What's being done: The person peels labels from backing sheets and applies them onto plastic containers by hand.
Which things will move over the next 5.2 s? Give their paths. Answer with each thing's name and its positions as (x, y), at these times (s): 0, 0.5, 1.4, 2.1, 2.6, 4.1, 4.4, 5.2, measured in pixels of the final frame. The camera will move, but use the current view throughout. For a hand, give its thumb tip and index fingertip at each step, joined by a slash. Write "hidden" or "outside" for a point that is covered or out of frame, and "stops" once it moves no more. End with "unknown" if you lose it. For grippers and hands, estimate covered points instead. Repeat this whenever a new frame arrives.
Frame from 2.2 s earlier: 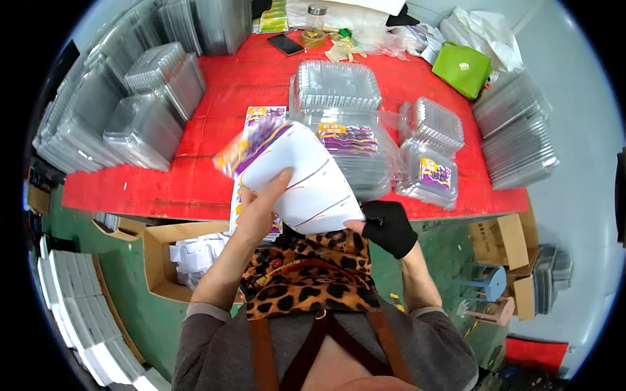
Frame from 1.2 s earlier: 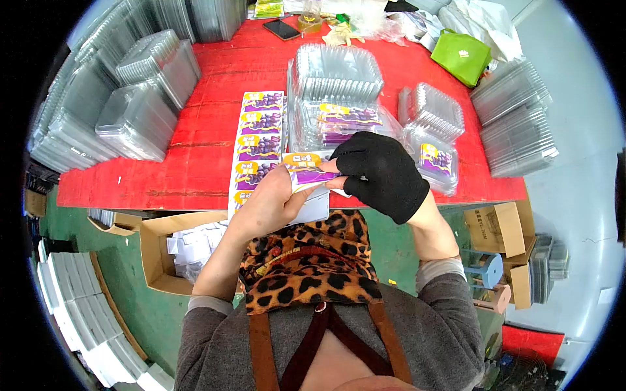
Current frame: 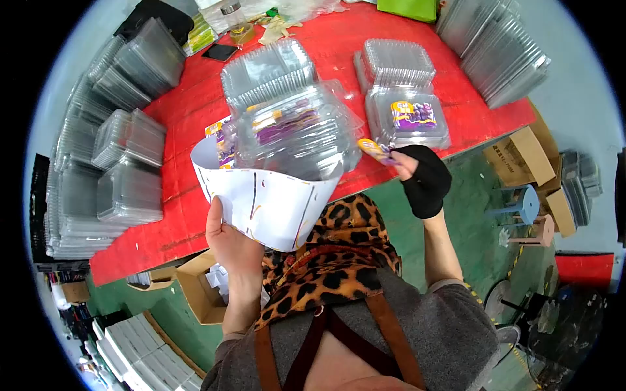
label backing sheet: (266, 205) (256, 216) (240, 247) (244, 247) (251, 238) (172, 185) stops
label backing sheet: hidden hidden hidden hidden hidden (235, 182) (230, 178) (272, 198)
bunch of clear clamshell containers: (286, 112) (289, 109) (280, 105) (283, 109) (287, 111) (272, 95) (373, 48) (390, 91)
purple grape label: (379, 152) (339, 137) (290, 143) (295, 145) (292, 137) (291, 134) (391, 88) (399, 103)
purple grape label: hidden hidden hidden hidden hidden (217, 132) (213, 127) (267, 152)
purple grape label: hidden hidden hidden hidden hidden (224, 151) (220, 149) (272, 203)
purple grape label: hidden hidden hidden hidden hidden (231, 173) (228, 174) (273, 240)
left hand: (213, 203)/(231, 177) (204, 196)/(206, 159) (210, 189)/(211, 150) (205, 193)/(218, 155) (213, 197)/(236, 162) (222, 157)/(204, 155) (216, 155)/(196, 149) (262, 208)/(269, 192)
right hand: (396, 166)/(396, 154) (357, 156)/(349, 142) (302, 152)/(301, 141) (321, 148)/(326, 128) (362, 147)/(364, 144) (330, 138)/(331, 97) (434, 103)/(416, 84) (340, 151)/(331, 125)

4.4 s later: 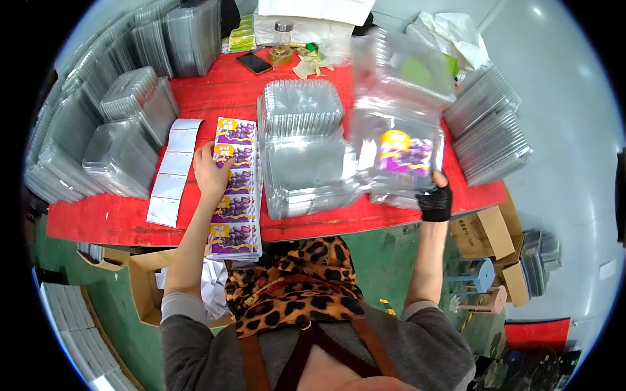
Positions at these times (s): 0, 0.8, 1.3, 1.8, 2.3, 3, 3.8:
label backing sheet: (235, 186) (300, 214) (287, 246) (244, 228) (264, 275) (270, 237) (261, 207)
bunch of clear clamshell containers: (401, 117) (405, 155) stops
purple grape label: (405, 153) (411, 169) (413, 177) stops
purple grape label: (236, 131) (305, 173) (304, 217) (309, 159) (310, 160) stops
purple grape label: (235, 154) (299, 219) hidden hidden hidden (272, 230) (364, 166)
purple grape label: (235, 181) (291, 251) (264, 240) (242, 231) (265, 286) (261, 249) (259, 203)
purple grape label: (234, 207) hidden hidden (253, 265) hidden hidden (275, 234)
purple grape label: (233, 239) hidden hidden hidden hidden hidden (285, 253)
left hand: (229, 159)/(213, 144) (290, 220)/(296, 208) (290, 244)/(291, 238) (230, 223)/(238, 223) (251, 285)/(256, 266) (287, 254)/(289, 244) (250, 202)/(255, 198)
right hand: (435, 174)/(424, 155) (368, 192)/(371, 170) (332, 214)/(326, 206) (324, 174)/(314, 162) (298, 203)/(292, 170) (300, 245)/(288, 224) (378, 168)/(366, 169)

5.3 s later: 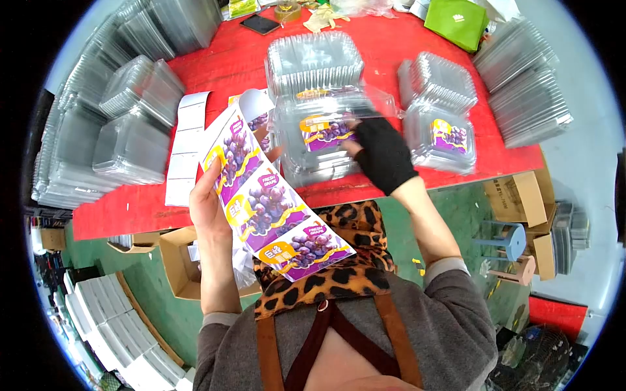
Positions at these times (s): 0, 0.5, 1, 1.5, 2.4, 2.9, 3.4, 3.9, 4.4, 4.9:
label backing sheet: (259, 195) (267, 203) (287, 185) (276, 166) (279, 141) (283, 140) (248, 145) (241, 139) (250, 141) (250, 144)
purple grape label: (323, 95) (329, 103) (328, 98) (315, 105) hidden hidden hidden hidden hidden hidden
purple grape label: (328, 132) (332, 130) (328, 110) (321, 116) hidden hidden hidden hidden hidden hidden
purple grape label: (233, 156) (243, 174) (266, 165) (272, 147) (281, 136) (286, 148) (442, 113) (339, 131) (332, 134) (331, 134)
purple grape label: (262, 207) (274, 220) (303, 199) (301, 183) (294, 173) (307, 178) (258, 143) (239, 124) (247, 131) (247, 132)
purple grape label: (303, 249) (311, 258) (339, 223) (323, 203) (299, 201) (305, 200) (276, 206) (253, 185) (262, 187) (266, 191)
left hand: (214, 155)/(244, 129) (226, 176)/(253, 148) (248, 169)/(259, 156) (256, 151)/(266, 138) (289, 166)/(295, 157) (297, 178)/(299, 170) (229, 140)/(265, 121) (223, 126)/(259, 99) (225, 131)/(261, 105) (224, 136)/(262, 108)
right hand: (347, 146)/(352, 122) (396, 146)/(396, 140) (411, 140)/(405, 129) (314, 167)/(317, 147) (300, 162)/(291, 145) (311, 169)/(294, 152) (456, 138)/(447, 133) (358, 152)/(344, 136) (345, 153)/(335, 140) (344, 148)/(349, 125)

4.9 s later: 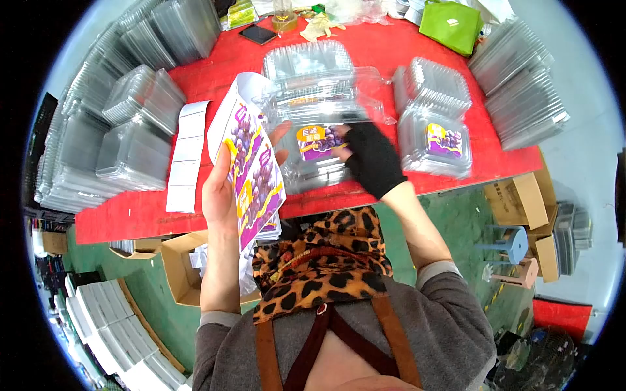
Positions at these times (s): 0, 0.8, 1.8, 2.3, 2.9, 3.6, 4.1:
label backing sheet: (245, 152) (257, 164) (286, 182) (249, 137) (268, 145) (239, 137) (245, 141)
bunch of clear clamshell containers: (317, 98) (321, 105) (293, 104) (293, 104) (293, 104) (304, 106) (307, 105)
purple grape label: (324, 141) (326, 137) (311, 126) hidden hidden hidden hidden
purple grape label: (242, 140) (253, 152) (280, 170) (253, 145) (322, 79) (316, 136) (316, 142)
purple grape label: (259, 195) (275, 204) (315, 208) (288, 177) (290, 170) (248, 135) (254, 139)
left hand: (220, 144)/(256, 117) (229, 155)/(258, 135) (266, 170)/(270, 155) (277, 172)/(283, 161) (270, 169)/(272, 157) (223, 140)/(248, 116) (229, 143)/(255, 118)
right hand: (337, 154)/(342, 132) (392, 146)/(385, 144) (342, 186)/(329, 166) (276, 167)/(262, 150) (355, 93)/(351, 82) (336, 154)/(326, 142) (316, 169)/(312, 146)

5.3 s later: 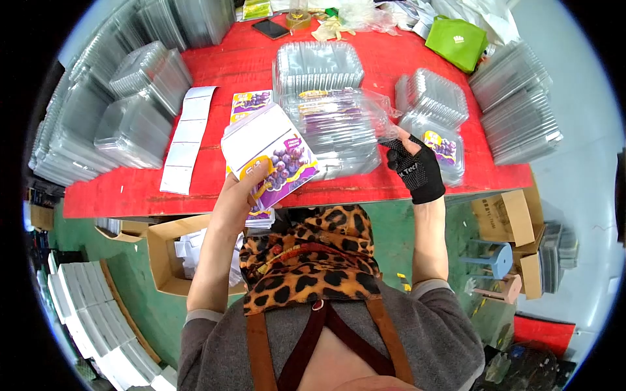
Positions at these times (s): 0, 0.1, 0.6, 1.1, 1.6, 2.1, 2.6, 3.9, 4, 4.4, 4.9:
label backing sheet: (267, 152) (266, 150) (266, 127) (286, 102) (276, 113) (277, 108) (271, 116) (243, 107) stops
bunch of clear clamshell containers: (331, 101) (330, 102) (308, 77) (308, 77) (308, 77) (308, 77) (308, 77) (317, 104) stops
purple grape label: (280, 171) (277, 165) (277, 129) (310, 115) (301, 114) (301, 105) (292, 127) (325, 139) (323, 136) (320, 136) (318, 141)
left hand: (264, 160)/(271, 156) (255, 156)/(264, 145) (250, 131)/(267, 116) (277, 150)/(287, 148) (290, 156)/(291, 150) (297, 157)/(298, 154) (306, 172)/(295, 149) (234, 113)/(259, 90) stops
right hand: (407, 139)/(391, 127) (407, 140)/(390, 129) (407, 143)/(399, 140) (348, 111)/(349, 131) (315, 157)/(313, 139) (313, 162)/(311, 151) (311, 129)/(316, 118) (340, 161)/(332, 147) (336, 156)/(328, 141) (333, 149)/(322, 136) (309, 168)/(313, 143)

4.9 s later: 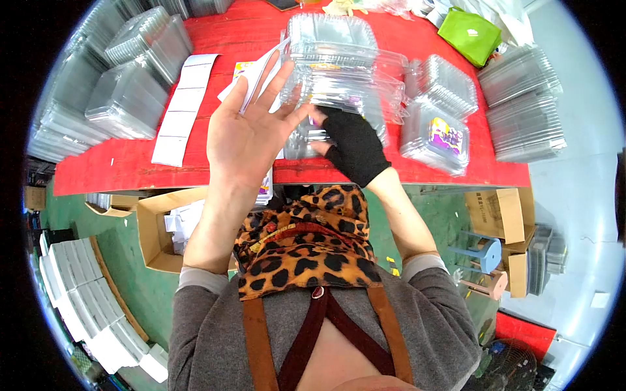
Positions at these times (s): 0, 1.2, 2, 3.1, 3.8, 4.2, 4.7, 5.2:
label backing sheet: (254, 74) (256, 103) (177, 97) stops
label backing sheet: (217, 132) (217, 132) (217, 132) (217, 132) (246, 119) (241, 103) (245, 122) (243, 123)
bunch of clear clamshell containers: (338, 74) (337, 75) (333, 70) (423, 52) (443, 111) stops
purple grape label: (328, 115) (343, 98) hidden hidden hidden hidden hidden hidden
left hand: (243, 79)/(273, 57) (240, 111)/(264, 104) (218, 90)/(214, 81) (253, 95)/(228, 81) (233, 82)/(226, 92) (222, 71)/(220, 80) (229, 107)/(222, 96) (216, 192)/(225, 191)
right hand: (315, 143)/(322, 117) (422, 109)/(398, 109) (393, 89)/(375, 87) (456, 128)/(455, 101) (472, 144)/(487, 138) (411, 124)/(424, 107) (276, 198)/(265, 177) (265, 192)/(263, 178)

